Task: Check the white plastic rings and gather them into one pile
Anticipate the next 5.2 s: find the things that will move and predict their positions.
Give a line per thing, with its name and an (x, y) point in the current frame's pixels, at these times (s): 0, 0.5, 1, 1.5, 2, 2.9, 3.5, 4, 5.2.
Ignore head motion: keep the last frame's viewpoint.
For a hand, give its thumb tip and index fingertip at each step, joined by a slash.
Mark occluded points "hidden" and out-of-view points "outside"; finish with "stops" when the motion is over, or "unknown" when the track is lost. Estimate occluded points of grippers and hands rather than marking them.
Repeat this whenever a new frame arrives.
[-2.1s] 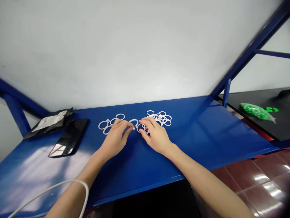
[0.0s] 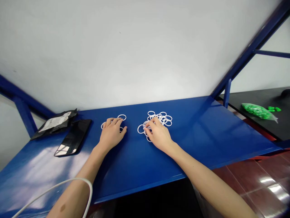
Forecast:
white plastic ring: (122, 118) (121, 122) (138, 127) (138, 129) (137, 130) (137, 132) (151, 138) hidden hidden
white plastic ring: (117, 122) (117, 122) (117, 122) (117, 122) (117, 122) (117, 122) (118, 125) (136, 125) (138, 134)
left hand: (125, 126)/(124, 120) (123, 125)/(124, 125) (136, 131)/(139, 131) (137, 132)/(139, 132) (136, 130)/(135, 126) (137, 132)/(137, 134) (122, 124)/(122, 124) (133, 129)/(133, 131) (138, 132)/(135, 131)
right hand: (146, 127)/(146, 127) (142, 131)/(142, 130) (139, 132)/(139, 125) (139, 133)/(140, 131) (140, 129)/(142, 131) (140, 135)/(138, 135) (145, 126)/(145, 126) (141, 131)/(137, 127) (138, 132)/(138, 132)

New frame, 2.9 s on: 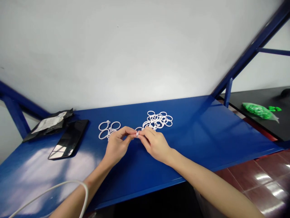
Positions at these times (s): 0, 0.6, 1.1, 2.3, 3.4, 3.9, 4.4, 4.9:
white plastic ring: (137, 135) (151, 139) hidden hidden hidden hidden hidden hidden
white plastic ring: (116, 125) (116, 126) (134, 126) (138, 138) (138, 134) (138, 136) (138, 137) (151, 139)
left hand: (137, 133)/(136, 135) (121, 125)/(121, 124) (132, 130)/(132, 132) (138, 134)/(135, 133) (136, 133)/(135, 133) (137, 133)/(136, 133) (136, 134)/(137, 138) (110, 125)/(106, 126)
right hand: (139, 136)/(137, 137) (145, 127)/(145, 126) (140, 133)/(137, 128) (138, 134)/(138, 133) (140, 134)/(137, 132) (140, 134)/(138, 136) (139, 135)/(137, 138) (147, 125)/(146, 124)

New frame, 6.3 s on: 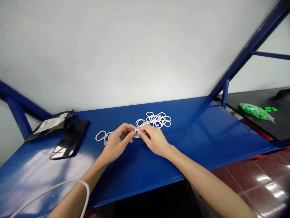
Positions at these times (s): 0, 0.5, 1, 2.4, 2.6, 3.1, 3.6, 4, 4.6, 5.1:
white plastic ring: (101, 136) (101, 136) (101, 136) (137, 133) (137, 132) (136, 133) (135, 134) (135, 138) (148, 139) hidden
white plastic ring: (109, 137) (109, 137) (109, 137) (109, 137) (109, 137) (109, 137) (109, 137) (109, 137) (110, 130) (111, 124)
left hand: (135, 131)/(136, 130) (134, 133)/(134, 134) (130, 135)/(135, 138) (135, 134)/(134, 134) (135, 133)/(132, 132) (136, 133)/(136, 132) (136, 133)/(135, 134) (136, 135)/(136, 140) (115, 131)/(112, 133) (116, 125)/(117, 121)
right hand: (138, 132)/(137, 133) (138, 134)/(136, 137) (137, 136)/(138, 140) (137, 135)/(134, 129) (137, 136)/(133, 134) (138, 133)/(137, 134) (138, 133)/(136, 136) (139, 137)/(137, 140) (144, 128)/(143, 125) (136, 139)/(134, 136)

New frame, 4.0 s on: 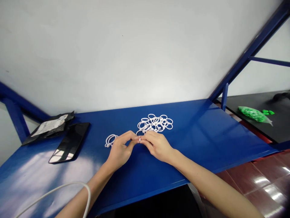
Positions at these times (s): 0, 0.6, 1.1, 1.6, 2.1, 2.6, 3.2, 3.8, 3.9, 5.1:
white plastic ring: (140, 141) (151, 142) hidden hidden hidden hidden hidden hidden hidden hidden
white plastic ring: (111, 139) (112, 132) (114, 127) (135, 131) (135, 132) (138, 134) (152, 142) hidden hidden hidden
white plastic ring: (113, 140) (113, 140) (113, 140) (113, 140) (113, 140) (113, 140) (128, 141) (137, 138) (138, 137) (154, 145)
left hand: (139, 138)/(139, 142) (116, 133)/(114, 135) (118, 127)/(118, 123) (133, 133)/(133, 126) (131, 130)/(133, 128) (116, 132)/(117, 130) (125, 135)/(124, 136) (131, 132)/(130, 134) (132, 133)/(130, 134) (132, 133)/(132, 130)
right hand: (142, 140)/(140, 142) (147, 130)/(145, 127) (138, 141)/(136, 138) (139, 138)/(138, 131) (142, 136)/(139, 132) (144, 133)/(141, 133) (148, 128)/(145, 125) (139, 139)/(137, 135) (139, 138)/(137, 136) (150, 125)/(149, 121)

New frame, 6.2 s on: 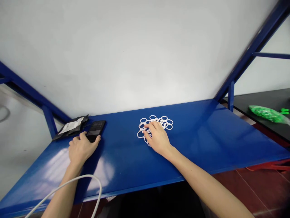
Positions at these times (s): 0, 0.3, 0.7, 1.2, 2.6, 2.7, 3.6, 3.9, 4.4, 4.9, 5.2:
left hand: (100, 135)/(84, 134) (99, 137)/(87, 136) (99, 137)/(86, 135) (99, 138)/(90, 137) (98, 138)/(84, 134) (98, 138)/(84, 134) (99, 138)/(91, 138) (99, 139)/(92, 139) (100, 140)/(88, 134) (104, 132)/(94, 126) (104, 133)/(94, 127)
right hand: (145, 131)/(144, 128) (145, 131)/(144, 128) (144, 132)/(143, 129) (143, 133)/(143, 130) (143, 134)/(142, 132) (143, 135)/(142, 132) (142, 135)/(142, 134) (142, 135)/(142, 134) (142, 136)/(141, 135) stops

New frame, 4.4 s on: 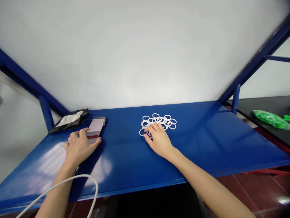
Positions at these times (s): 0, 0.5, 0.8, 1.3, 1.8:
left hand: (100, 135)/(87, 129) (104, 127)/(94, 120) (104, 128)/(94, 121) (104, 129)/(96, 124) (97, 126)/(89, 120)

